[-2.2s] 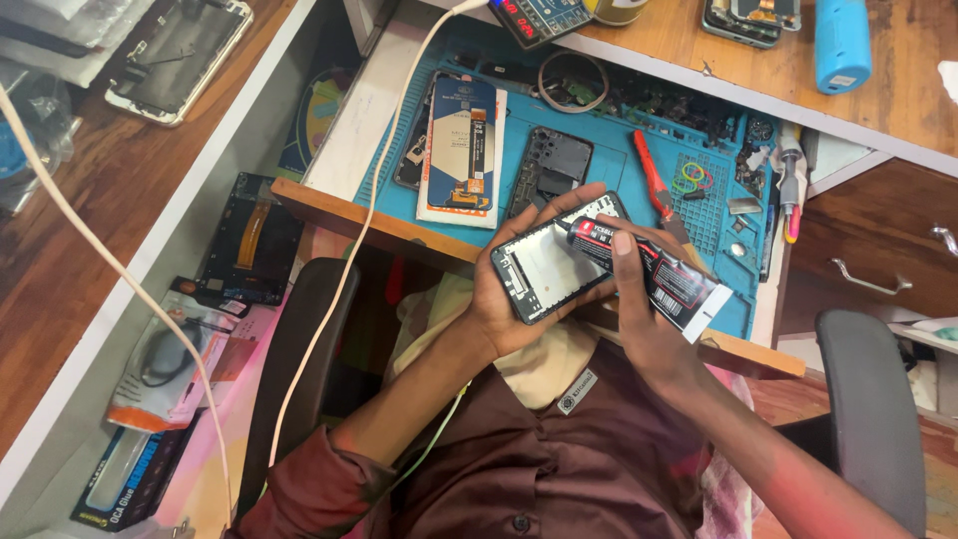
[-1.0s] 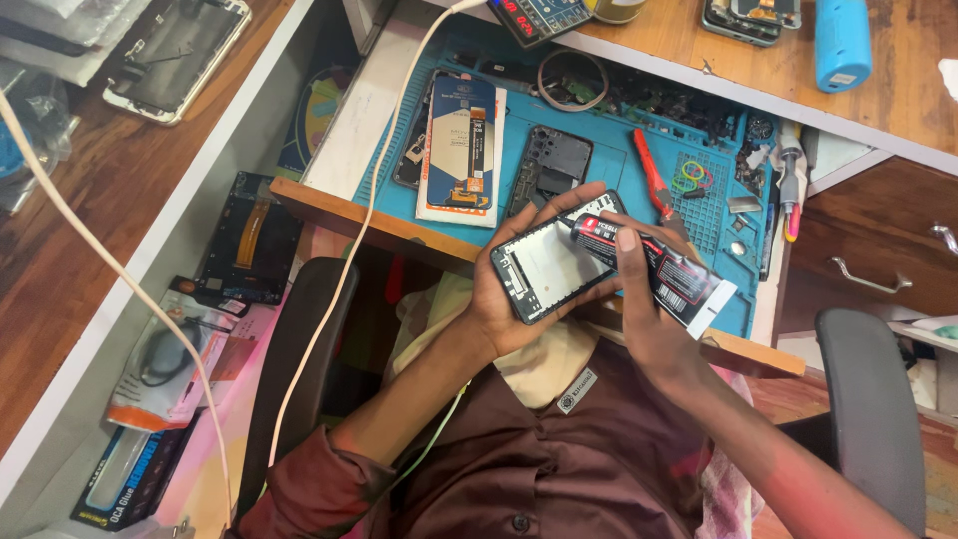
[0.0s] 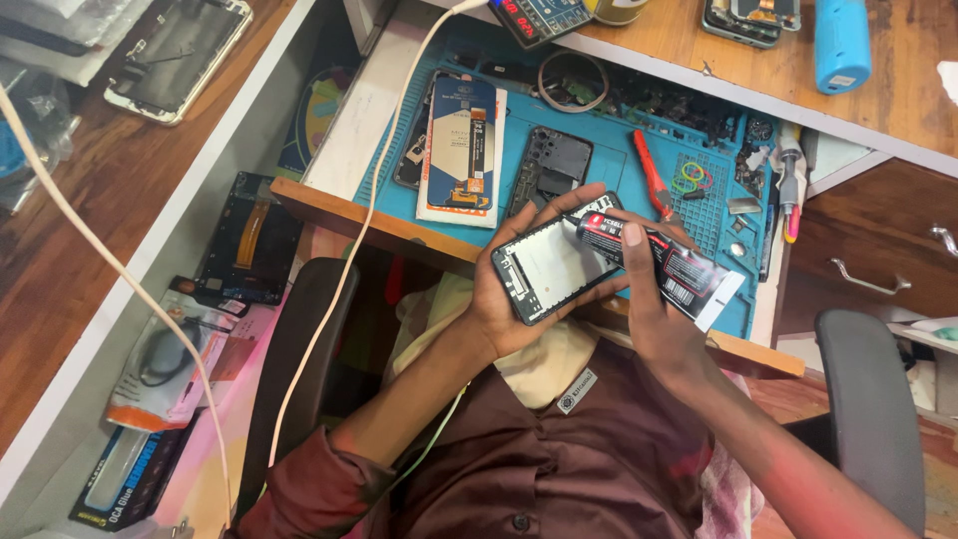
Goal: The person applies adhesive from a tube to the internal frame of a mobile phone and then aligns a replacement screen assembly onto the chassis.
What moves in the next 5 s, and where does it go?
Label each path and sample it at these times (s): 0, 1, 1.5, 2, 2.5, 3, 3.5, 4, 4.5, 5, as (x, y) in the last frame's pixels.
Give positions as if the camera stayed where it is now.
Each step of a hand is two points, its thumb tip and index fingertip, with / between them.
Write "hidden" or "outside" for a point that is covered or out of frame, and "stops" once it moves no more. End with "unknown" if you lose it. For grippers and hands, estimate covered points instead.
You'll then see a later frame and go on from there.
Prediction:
black phone frame with silver inner plate: (561, 258) (560, 259) (561, 258) (564, 257) (559, 256) (542, 271) stops
black and red adhesive tube: (659, 264) (663, 262) (665, 261) (699, 227) (706, 228) (688, 234) (677, 260) (642, 283) (650, 279) (643, 284)
left hand: (529, 204)/(597, 188) (528, 203)/(597, 179) (527, 203)/(598, 178) (514, 197)/(596, 182) (500, 196)/(585, 178) (501, 193)/(583, 173) (511, 193)/(596, 182) (505, 195)/(591, 179) stops
right hand: (629, 233)/(608, 217) (634, 228)/(610, 215) (638, 228)/(613, 215) (696, 202)/(687, 185) (704, 198)/(686, 181) (681, 208)/(669, 188) (651, 231)/(626, 220) (613, 250)/(590, 224) (620, 246)/(597, 225) (614, 252)/(592, 230)

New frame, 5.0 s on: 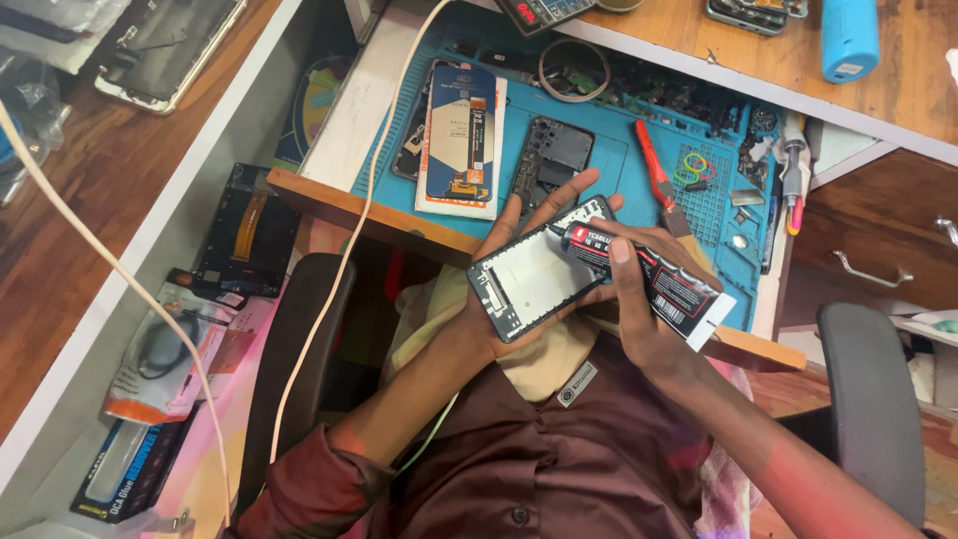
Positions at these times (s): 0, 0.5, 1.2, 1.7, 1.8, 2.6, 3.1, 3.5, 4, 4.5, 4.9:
black and red adhesive tube: (647, 279) (642, 282) (654, 276) (654, 275) (656, 275) (689, 257) (701, 276) (701, 284) (706, 280) (686, 275) (670, 280)
right hand: (617, 246)/(596, 224) (613, 247)/(595, 226) (622, 243)/(598, 223) (625, 244)/(600, 225) (624, 242)/(600, 222) (678, 228)/(641, 216) (684, 242)/(671, 219) (686, 262)/(672, 237) (689, 245)/(663, 234) (665, 240)/(638, 222) (653, 245)/(625, 216)

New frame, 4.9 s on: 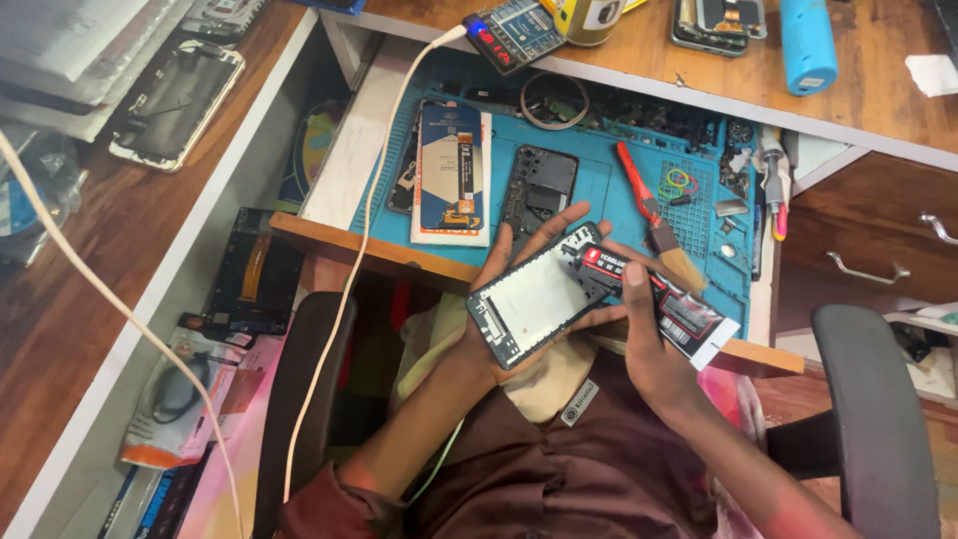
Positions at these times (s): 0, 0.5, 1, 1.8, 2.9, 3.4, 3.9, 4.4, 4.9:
black and red adhesive tube: (653, 299) (636, 306) (632, 307) (634, 305) (627, 310) (629, 311) (625, 313) (620, 315) (630, 311)
right hand: (633, 268)/(606, 241) (616, 279)/(593, 252) (610, 282)/(594, 253) (611, 277)/(595, 253) (605, 285)/(587, 258) (606, 285)/(589, 257) (604, 288)/(590, 259) (596, 290)/(583, 260) (606, 285)/(593, 258)

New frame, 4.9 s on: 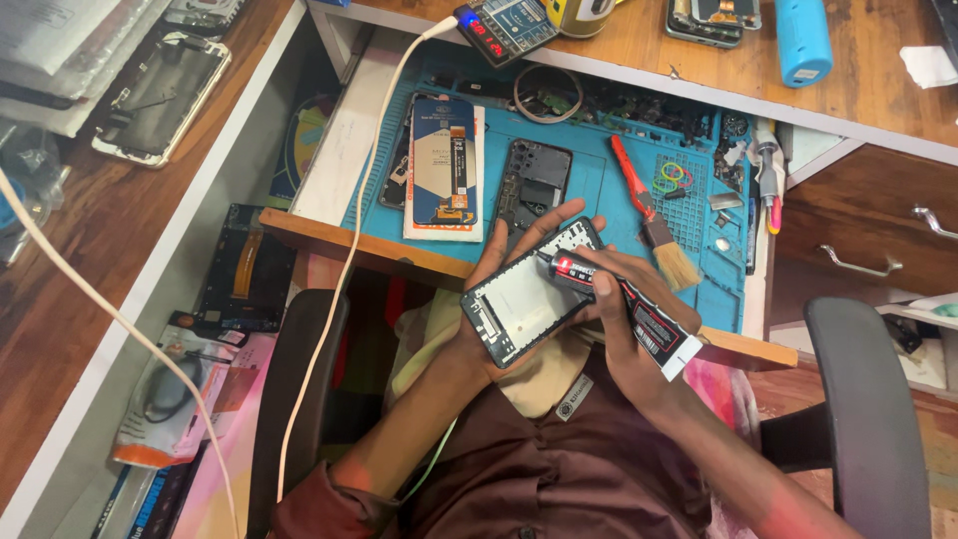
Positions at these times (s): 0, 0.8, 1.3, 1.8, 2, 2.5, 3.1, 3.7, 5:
black and red adhesive tube: (624, 305) (636, 297) (642, 294) (638, 297) (642, 294) (642, 293) (647, 288) (648, 288) (656, 282)
right hand: (600, 279)/(587, 252) (614, 269)/(596, 242) (620, 265)/(605, 244) (617, 267)/(600, 242) (622, 263)/(607, 238) (621, 265)/(605, 239) (623, 252)/(612, 231) (624, 256)/(615, 234) (630, 251)/(622, 231)

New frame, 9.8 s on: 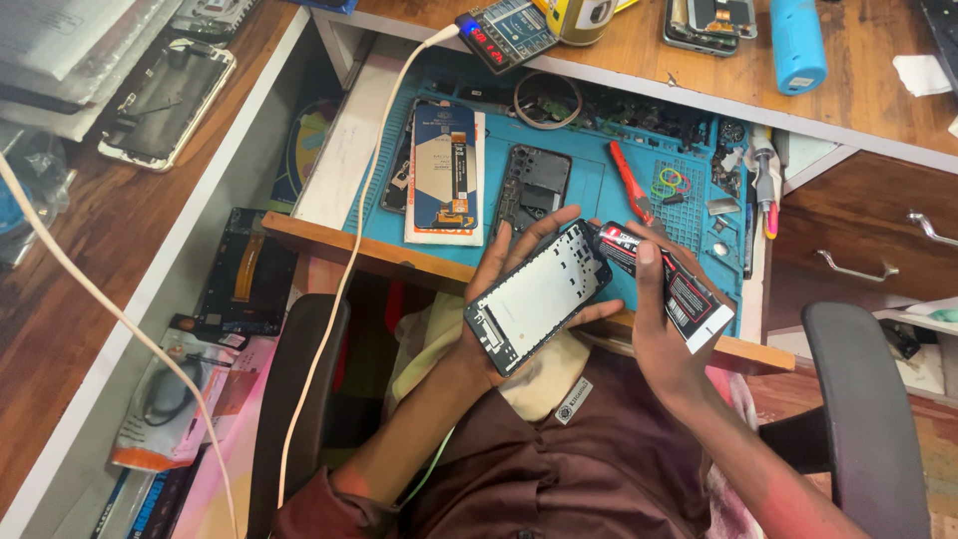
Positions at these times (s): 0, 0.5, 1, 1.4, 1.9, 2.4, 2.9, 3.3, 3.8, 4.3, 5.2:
black phone frame with silver inner plate: (537, 296) (539, 297) (538, 295) (538, 295) (537, 295) (536, 295) (534, 290) (537, 293) (534, 296) (566, 336) (581, 313)
black and red adhesive tube: (665, 280) (663, 280) (665, 277) (666, 280) (664, 280) (663, 281) (664, 280) (665, 281) (708, 268) (685, 253) (629, 221)
left hand: (499, 223)/(576, 208) (503, 223)/(578, 210) (503, 222)/(574, 205) (500, 223)/(570, 205) (498, 223)/(566, 207) (499, 224)/(568, 206) (488, 222)/(559, 200) (495, 222)/(565, 202) (487, 220)/(569, 201) (526, 229)/(642, 242) (514, 206)/(638, 178)
right hand: (643, 249)/(635, 231) (641, 250)/(635, 230) (645, 247)/(639, 230) (646, 249)/(639, 233) (645, 249)/(642, 232) (644, 249)/(639, 232) (646, 249)/(640, 231) (645, 249)/(639, 229) (705, 235)/(670, 222) (678, 251)/(645, 233) (710, 208)/(691, 187)

